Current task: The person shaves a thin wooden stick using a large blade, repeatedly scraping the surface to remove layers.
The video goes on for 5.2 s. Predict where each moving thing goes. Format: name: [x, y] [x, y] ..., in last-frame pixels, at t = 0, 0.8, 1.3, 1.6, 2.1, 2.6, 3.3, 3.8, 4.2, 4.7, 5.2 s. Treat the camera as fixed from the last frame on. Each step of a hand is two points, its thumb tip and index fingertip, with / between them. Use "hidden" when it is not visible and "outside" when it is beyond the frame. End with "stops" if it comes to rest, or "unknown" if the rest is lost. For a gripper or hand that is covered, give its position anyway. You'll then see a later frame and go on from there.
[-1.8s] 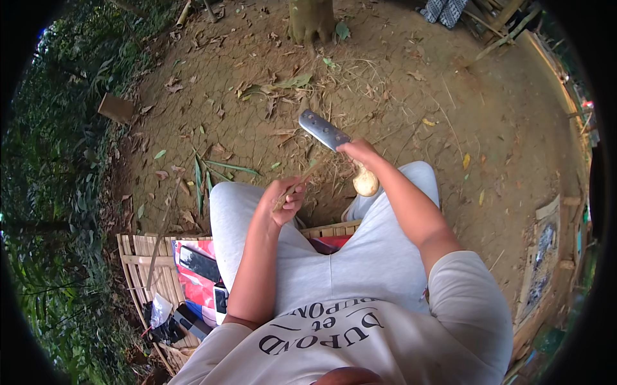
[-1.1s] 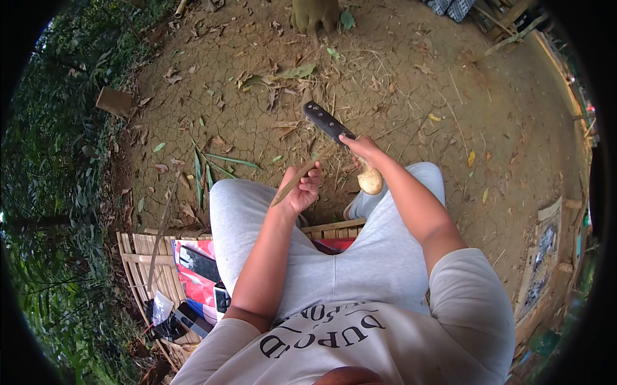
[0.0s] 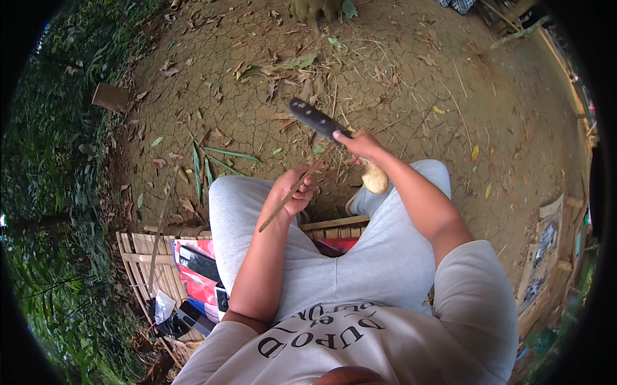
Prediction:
large perforated blade with wooden handle: [329, 128] [321, 134] [322, 132] [312, 141] [314, 138] [324, 138] [310, 145] [325, 140] [326, 138] [314, 144] [326, 142]
right hand: [336, 133]/[354, 150] [329, 140]/[346, 156] [331, 135]/[349, 154] [322, 145]/[340, 164] [325, 141]/[343, 161] [332, 142]/[345, 163] [322, 148]/[340, 171] [332, 143]/[351, 163] [332, 144]/[347, 162] [325, 150]/[342, 170] [331, 148]/[348, 168]

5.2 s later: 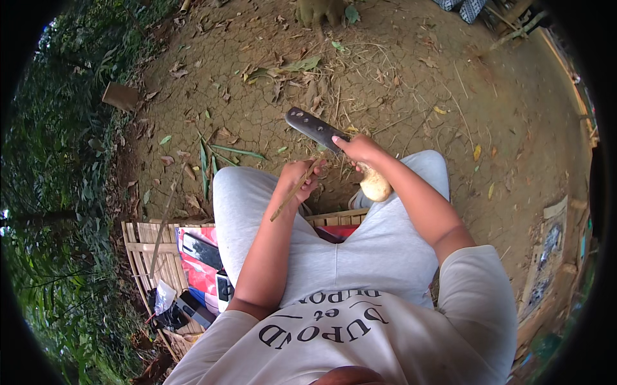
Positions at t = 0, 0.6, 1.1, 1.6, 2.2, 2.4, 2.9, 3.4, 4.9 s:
large perforated blade with wooden handle: [326, 135] [312, 140] [305, 139] [309, 136] [311, 128] [330, 107] [373, 107] [314, 133] [299, 150]
thin wooden stick: [299, 184] [298, 184] [295, 184] [296, 180] [297, 177] [295, 178] [294, 172] [295, 176] [291, 191]
left hand: [312, 162]/[324, 163] [311, 161]/[321, 163] [308, 161]/[318, 163] [319, 153]/[319, 156] [317, 149]/[316, 154] [316, 151]/[316, 153] [316, 150]/[318, 152] stops
right hand: [331, 140]/[348, 159] [324, 146]/[341, 166] [314, 150]/[330, 169] [317, 147]/[335, 169] [323, 135]/[338, 162] [339, 119]/[349, 147] [375, 105]/[377, 128] [325, 143]/[342, 160] [308, 167]/[325, 181]

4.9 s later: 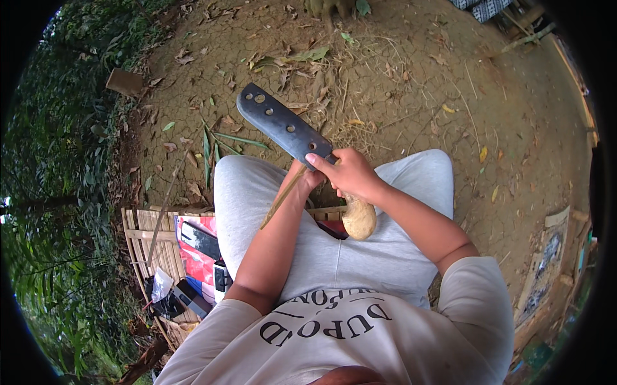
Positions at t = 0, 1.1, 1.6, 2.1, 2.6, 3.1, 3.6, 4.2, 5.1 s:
large perforated blade with wooden handle: [302, 141] [352, 94] [358, 91] [331, 115] [333, 105] [338, 99] [324, 112] [314, 133] [348, 89]
thin wooden stick: [292, 183] [301, 140] [288, 146] [221, 105] [218, 172] [235, 190] [262, 194] [280, 206] [269, 188]
left hand: [317, 138]/[322, 140] [295, 122]/[299, 129] [286, 129]/[296, 122] [289, 121]/[292, 109] [298, 158]/[308, 126] [308, 144]/[331, 147] [300, 132]/[316, 137] [311, 143]/[317, 157] [288, 134]/[297, 140]
right hand: [310, 159]/[328, 175] [356, 108]/[363, 131] [364, 102]/[367, 126] [333, 153]/[337, 142] [339, 148]/[345, 132] [349, 137]/[353, 124] [351, 130]/[355, 118] [342, 140]/[344, 138] [350, 118]/[356, 124]

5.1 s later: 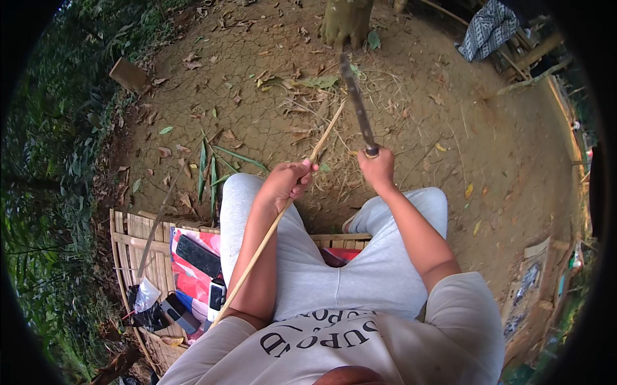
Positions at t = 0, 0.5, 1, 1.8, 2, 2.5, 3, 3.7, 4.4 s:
large perforated blade with wooden handle: [364, 125] [315, 161] [324, 149] [355, 125] [338, 142] [326, 147] [354, 126] [360, 128] [324, 148]
thin wooden stick: [282, 212] [286, 230] [288, 222] [291, 208] [293, 212] [288, 219] [291, 221] [295, 207] [294, 211]
left hand: [308, 162]/[315, 169] [318, 169]/[323, 180] [317, 166]/[323, 177] [322, 165]/[336, 163] [324, 167]/[337, 167] [317, 167]/[328, 170] [321, 177]/[333, 179] [318, 166]/[323, 173] [318, 162]/[323, 169]
right hand: [362, 153]/[366, 159] [340, 176]/[345, 175] [348, 161]/[351, 160] [362, 154]/[370, 160] [354, 162]/[362, 165] [347, 159]/[354, 159] [373, 147]/[375, 146] [366, 156]/[370, 160] [347, 154]/[354, 152]

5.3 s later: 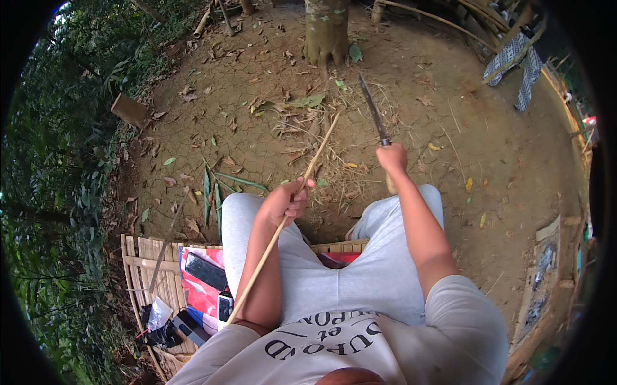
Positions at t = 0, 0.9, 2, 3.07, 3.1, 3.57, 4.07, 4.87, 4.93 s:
large perforated blade with wooden handle: [379, 125] [323, 160] [317, 156] [351, 128] [349, 129] [363, 136] [404, 129] [304, 178] [304, 177]
thin wooden stick: [286, 218] [280, 220] [282, 223] [281, 218] [280, 217] [295, 220] [289, 219] [279, 232] [279, 232]
left hand: [301, 179]/[311, 186] [297, 171]/[311, 172] [300, 176]/[313, 167] [299, 181]/[310, 166] [300, 179]/[312, 166] [317, 183]/[328, 184] [314, 191]/[331, 197] [304, 191]/[306, 193] [303, 192]/[305, 194]
right hand: [382, 151]/[385, 154] [340, 176]/[348, 178] [347, 158]/[349, 154] [359, 152]/[365, 155] [355, 154]/[361, 159] [341, 156]/[340, 157] [381, 142]/[381, 144] [326, 186]/[331, 185] [326, 186]/[330, 184]

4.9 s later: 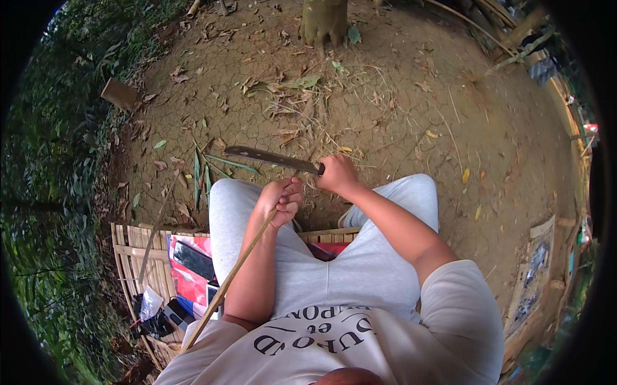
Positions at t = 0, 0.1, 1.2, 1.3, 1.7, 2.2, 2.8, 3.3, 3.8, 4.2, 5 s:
large perforated blade with wooden handle: [294, 164] [295, 162] [323, 131] [355, 139] [313, 143] [370, 124] [346, 136] [374, 115] [300, 142] [257, 170] [262, 177]
thin wooden stick: [267, 221] [266, 222] [256, 229] [254, 232] [256, 231] [262, 240] [267, 241] [268, 227] [229, 232] [212, 264] [220, 271]
left hand: [293, 178]/[295, 180] [292, 179]/[294, 181] [286, 184]/[284, 187] [284, 184]/[282, 188] [288, 177]/[286, 186] [295, 190]/[292, 201] [294, 191]/[294, 201] [284, 189]/[284, 201] [222, 195]/[253, 208] [193, 245]/[174, 258] [195, 240]/[174, 254]
right hand: [318, 173]/[323, 172] [318, 172]/[322, 171] [343, 149]/[346, 147] [358, 149]/[363, 147] [342, 153]/[344, 152] [381, 142]/[384, 140] [374, 149]/[378, 147] [361, 121]/[365, 137] [276, 138]/[278, 143] [236, 181]/[239, 183] [246, 189]/[250, 189]

